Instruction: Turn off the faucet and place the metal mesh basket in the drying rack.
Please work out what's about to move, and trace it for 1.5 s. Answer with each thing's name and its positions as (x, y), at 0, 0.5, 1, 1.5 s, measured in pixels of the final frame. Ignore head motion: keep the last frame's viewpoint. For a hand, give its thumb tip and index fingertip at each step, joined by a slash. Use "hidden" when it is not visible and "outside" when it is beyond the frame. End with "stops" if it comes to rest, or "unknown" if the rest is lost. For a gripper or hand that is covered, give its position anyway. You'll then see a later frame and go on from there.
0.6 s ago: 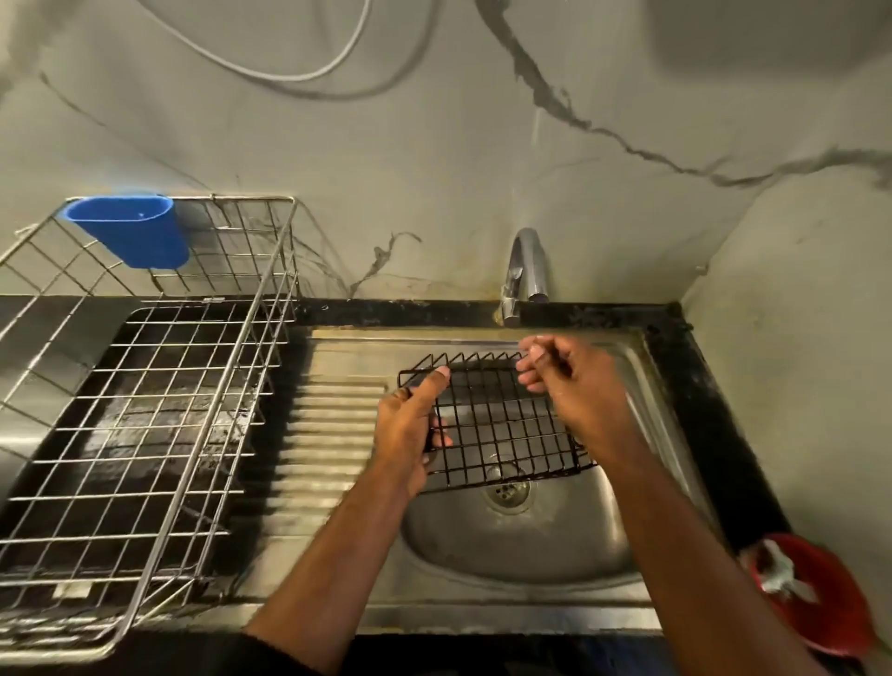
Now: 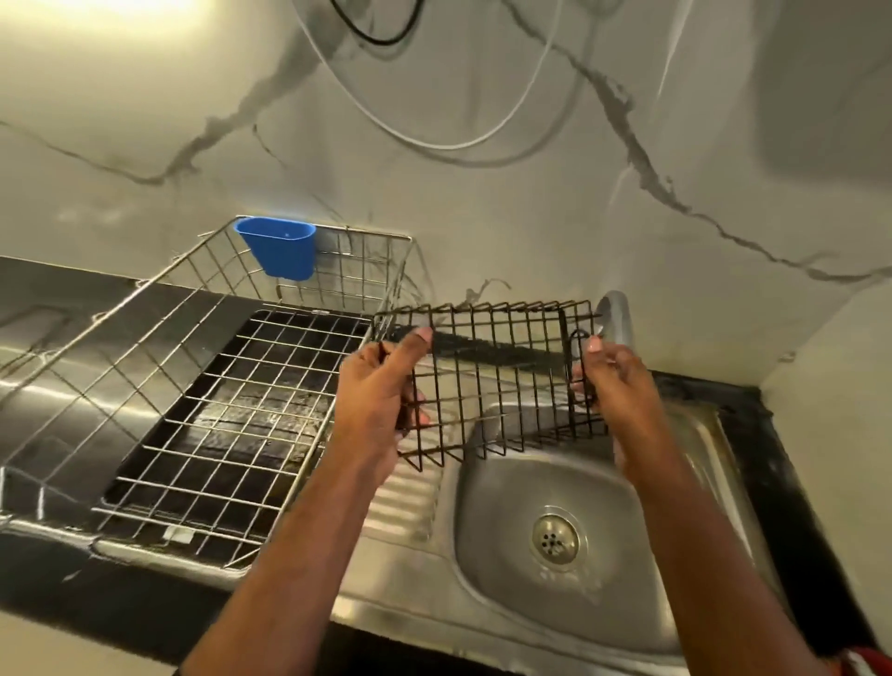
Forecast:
black wire mesh basket: (491, 379) (320, 247) (260, 271) (287, 328)
left hand: (429, 333)/(414, 349) (200, 162)/(246, 217) (201, 213)/(195, 248) (249, 285)/(241, 298)
right hand: (592, 338)/(585, 343) (390, 221)/(430, 199) (288, 264)/(333, 254) (318, 315)/(364, 297)

